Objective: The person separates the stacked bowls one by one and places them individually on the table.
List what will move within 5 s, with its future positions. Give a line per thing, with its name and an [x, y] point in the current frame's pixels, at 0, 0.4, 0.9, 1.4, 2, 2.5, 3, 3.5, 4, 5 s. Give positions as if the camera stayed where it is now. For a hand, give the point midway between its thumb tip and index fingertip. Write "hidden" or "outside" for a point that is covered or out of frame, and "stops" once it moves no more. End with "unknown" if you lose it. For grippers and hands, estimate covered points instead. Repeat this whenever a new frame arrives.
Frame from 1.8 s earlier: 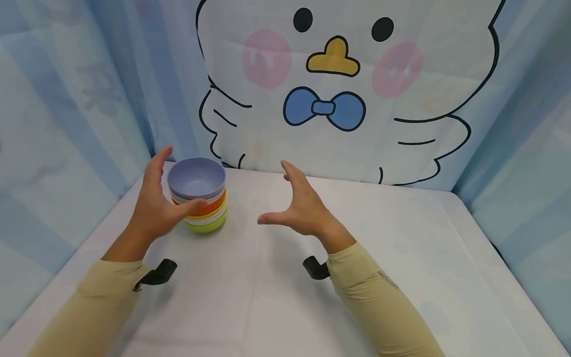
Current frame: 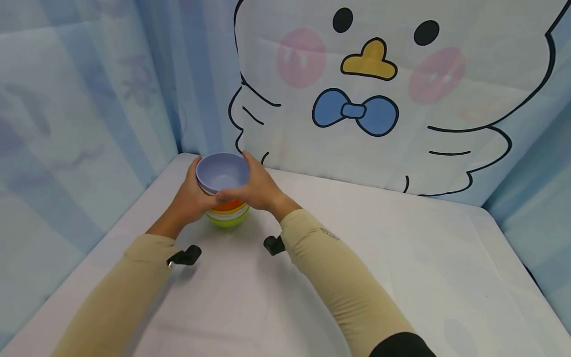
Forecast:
blue bowl: [223, 174] [223, 172] [260, 151] [302, 170] [312, 184] [314, 190] stops
right hand: [233, 170] [234, 167] [270, 147] [309, 165] [318, 182] [320, 188] [319, 189] [319, 188] [318, 187] [317, 177]

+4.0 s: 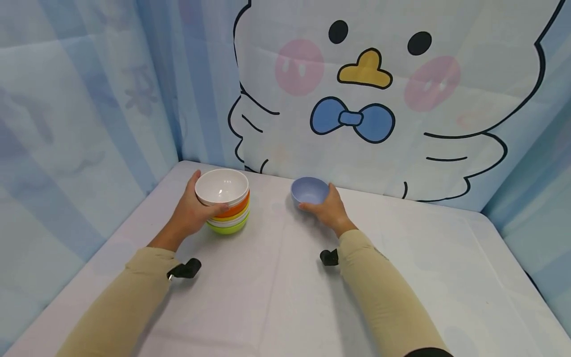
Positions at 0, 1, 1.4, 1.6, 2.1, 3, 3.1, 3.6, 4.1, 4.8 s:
white bowl: [222, 187] [222, 187] [222, 187] [222, 187] [234, 188] [235, 182] [241, 178] [268, 166] [297, 167] [345, 179]
left hand: [216, 186] [221, 190] [227, 192] [234, 192] [236, 192] [236, 193] [236, 193] [231, 192] stops
right hand: [317, 192] [316, 183] [285, 179] [271, 180] [244, 185] [246, 178] [250, 174] [276, 165] [304, 167] [350, 179]

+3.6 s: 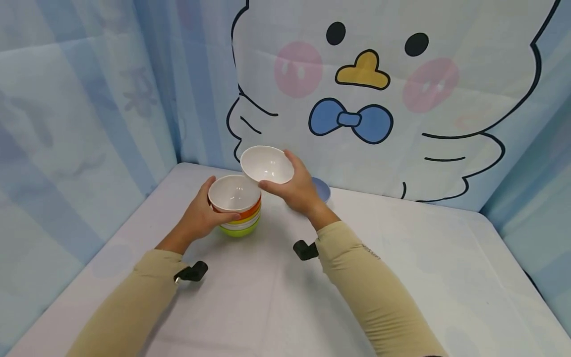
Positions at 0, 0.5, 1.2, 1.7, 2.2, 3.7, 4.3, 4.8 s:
white bowl: [267, 167] [296, 168] [343, 180] [355, 191] [354, 201] stops
right hand: [275, 166] [302, 168] [348, 179] [361, 191] [360, 199] [359, 201] [359, 188] [282, 181]

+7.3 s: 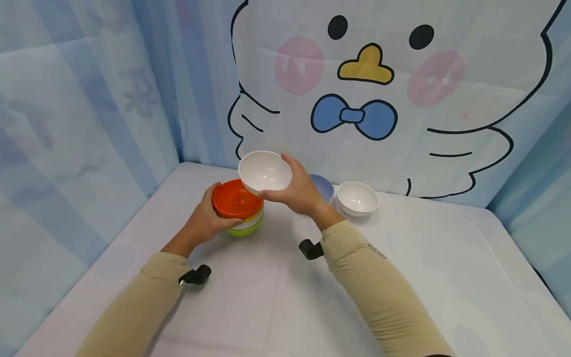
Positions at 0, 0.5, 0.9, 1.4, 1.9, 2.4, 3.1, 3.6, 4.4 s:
white bowl: [265, 174] [303, 188] [313, 204] [313, 220] stops
right hand: [273, 173] [309, 188] [319, 204] [320, 219] [318, 223] unknown

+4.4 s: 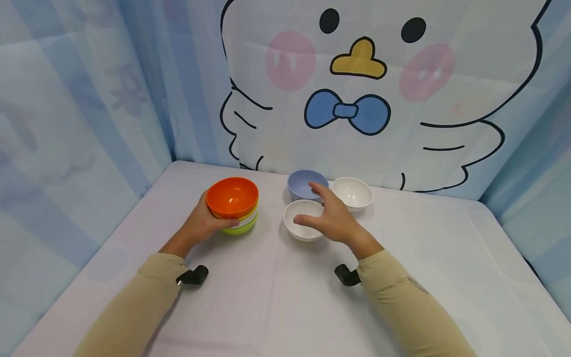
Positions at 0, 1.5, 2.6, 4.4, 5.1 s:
orange bowl: [233, 197] [232, 202] [239, 190] [358, 209] [361, 227]
right hand: [302, 200] [240, 200] [245, 190] [364, 208] [367, 225]

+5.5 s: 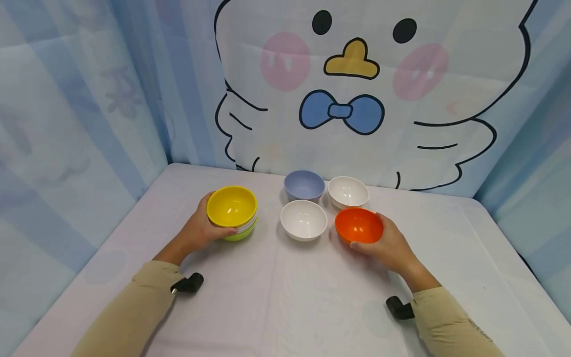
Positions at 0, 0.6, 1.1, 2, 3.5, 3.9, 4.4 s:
right hand: [365, 226] [360, 227] [357, 226] [355, 226] [239, 206] stops

